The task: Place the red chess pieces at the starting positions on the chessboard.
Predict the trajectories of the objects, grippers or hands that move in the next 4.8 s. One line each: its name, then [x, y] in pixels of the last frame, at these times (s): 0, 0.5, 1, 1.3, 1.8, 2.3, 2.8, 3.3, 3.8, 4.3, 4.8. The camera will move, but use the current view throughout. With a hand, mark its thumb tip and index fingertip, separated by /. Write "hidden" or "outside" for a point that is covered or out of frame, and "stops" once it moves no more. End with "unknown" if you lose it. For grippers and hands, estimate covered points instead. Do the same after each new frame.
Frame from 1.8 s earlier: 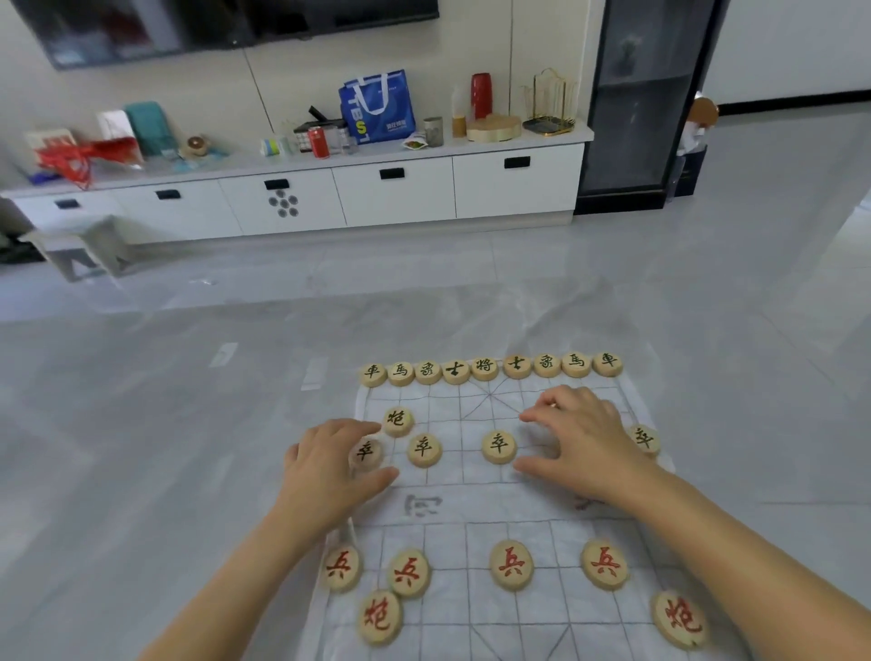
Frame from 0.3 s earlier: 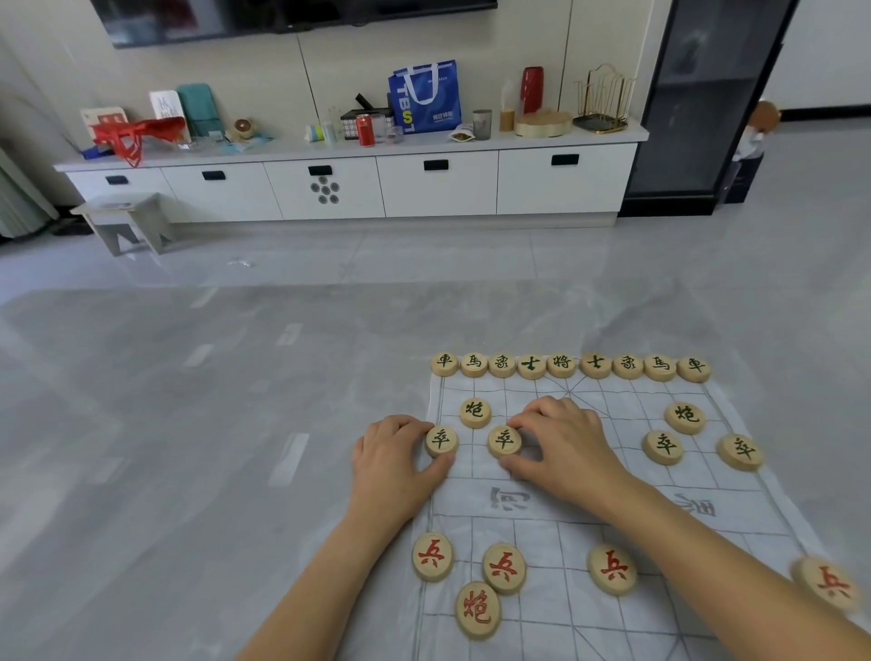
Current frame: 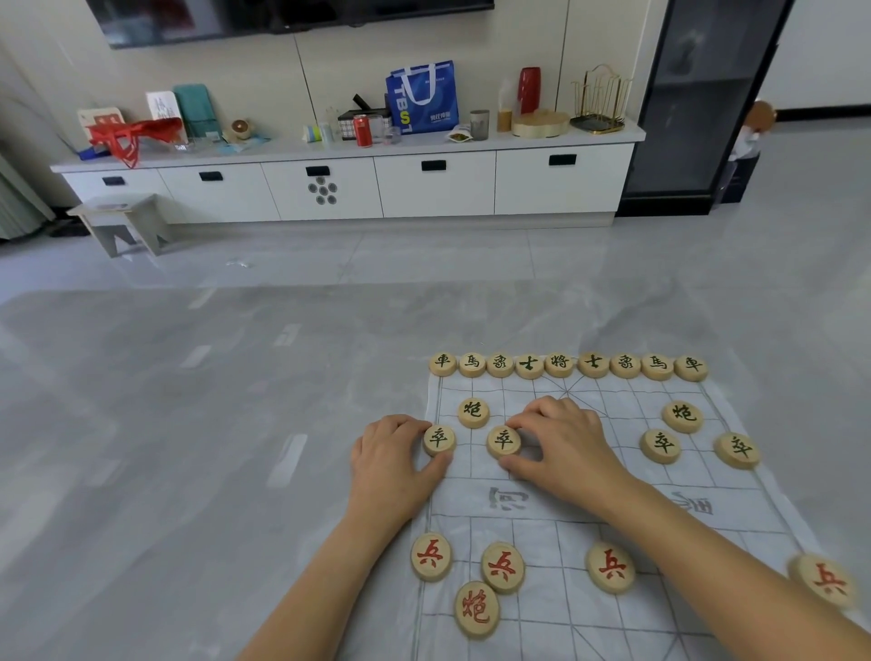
left hand: [448, 442]/[433, 419] [446, 446]/[427, 416] [447, 448]/[430, 421] [447, 445]/[430, 422] [440, 521]/[439, 494] [440, 576]/[435, 518] [482, 639]/[475, 552] [477, 648]/[468, 541] [433, 582]/[431, 515] [431, 576]/[413, 490] [624, 585]/[597, 502]
right hand: [495, 449]/[499, 413] [464, 421]/[476, 395] [467, 414]/[469, 389] [466, 415]/[471, 394] [512, 527]/[511, 473] [494, 581]/[490, 528] [507, 582]/[505, 531] [509, 594]/[504, 526] [470, 644]/[467, 568] [507, 645]/[493, 536] [726, 611]/[714, 512]

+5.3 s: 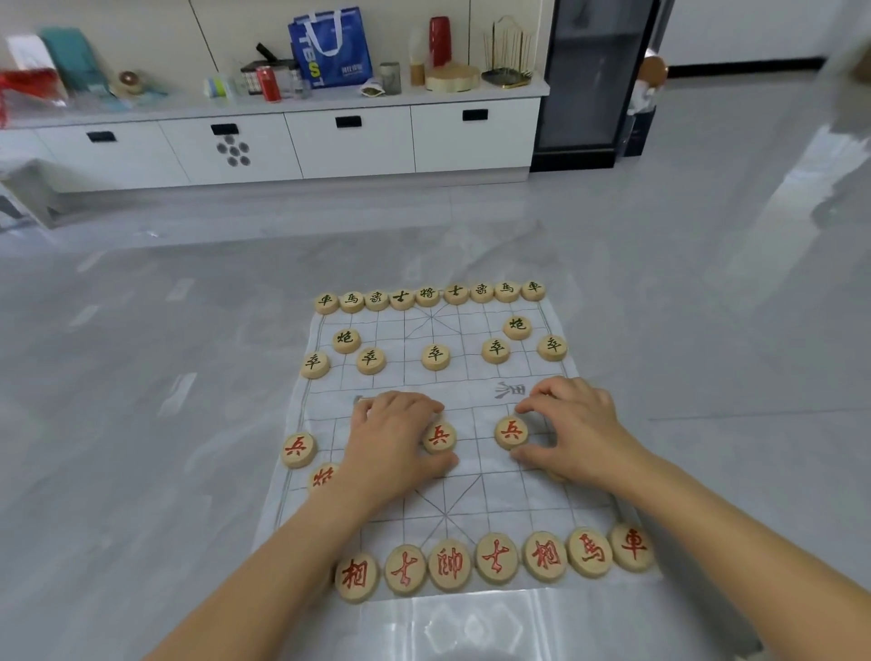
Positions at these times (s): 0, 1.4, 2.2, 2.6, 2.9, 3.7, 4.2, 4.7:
left hand: [458, 447]/[445, 395] [576, 477]/[557, 437] [574, 482]/[553, 430] [613, 593]/[575, 502] [604, 572]/[574, 512] [479, 621]/[443, 488] [509, 586]/[493, 511] [511, 584]/[491, 521]
right hand: [507, 442]/[508, 396] [588, 455]/[584, 397] [592, 462]/[590, 396] [646, 586]/[625, 501] [622, 570]/[617, 507] [578, 595]/[559, 490] [556, 586]/[537, 521] [547, 586]/[543, 530]

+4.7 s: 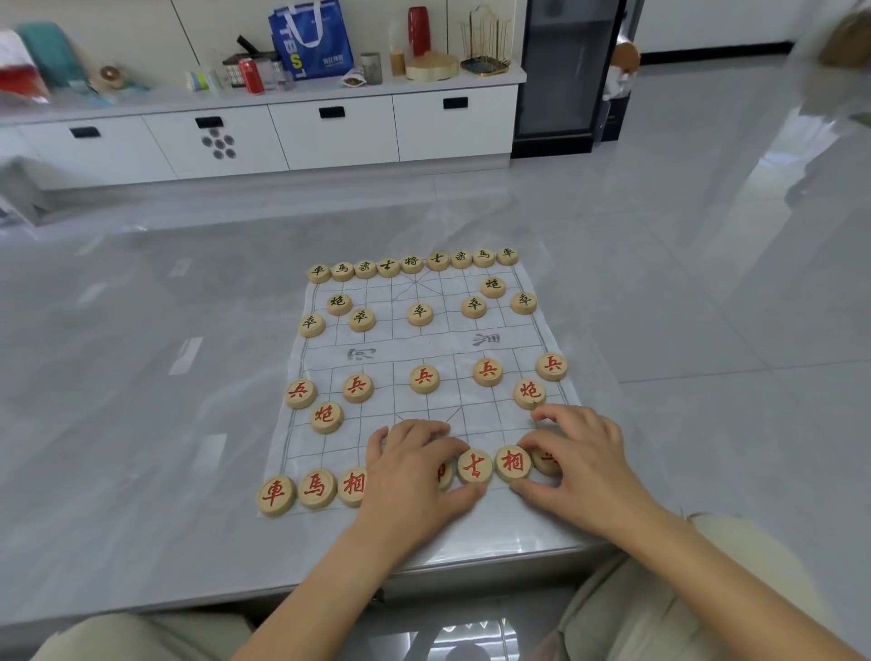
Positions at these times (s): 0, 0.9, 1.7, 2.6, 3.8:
left hand: [485, 481]/[470, 442] [406, 496]/[392, 459] [359, 514]/[347, 452] [280, 521]/[280, 462] [289, 480]/[272, 418]
right hand: [514, 479]/[514, 446] [422, 492]/[427, 445] [380, 496]/[389, 449] [324, 511]/[337, 454] [397, 409]/[417, 369]

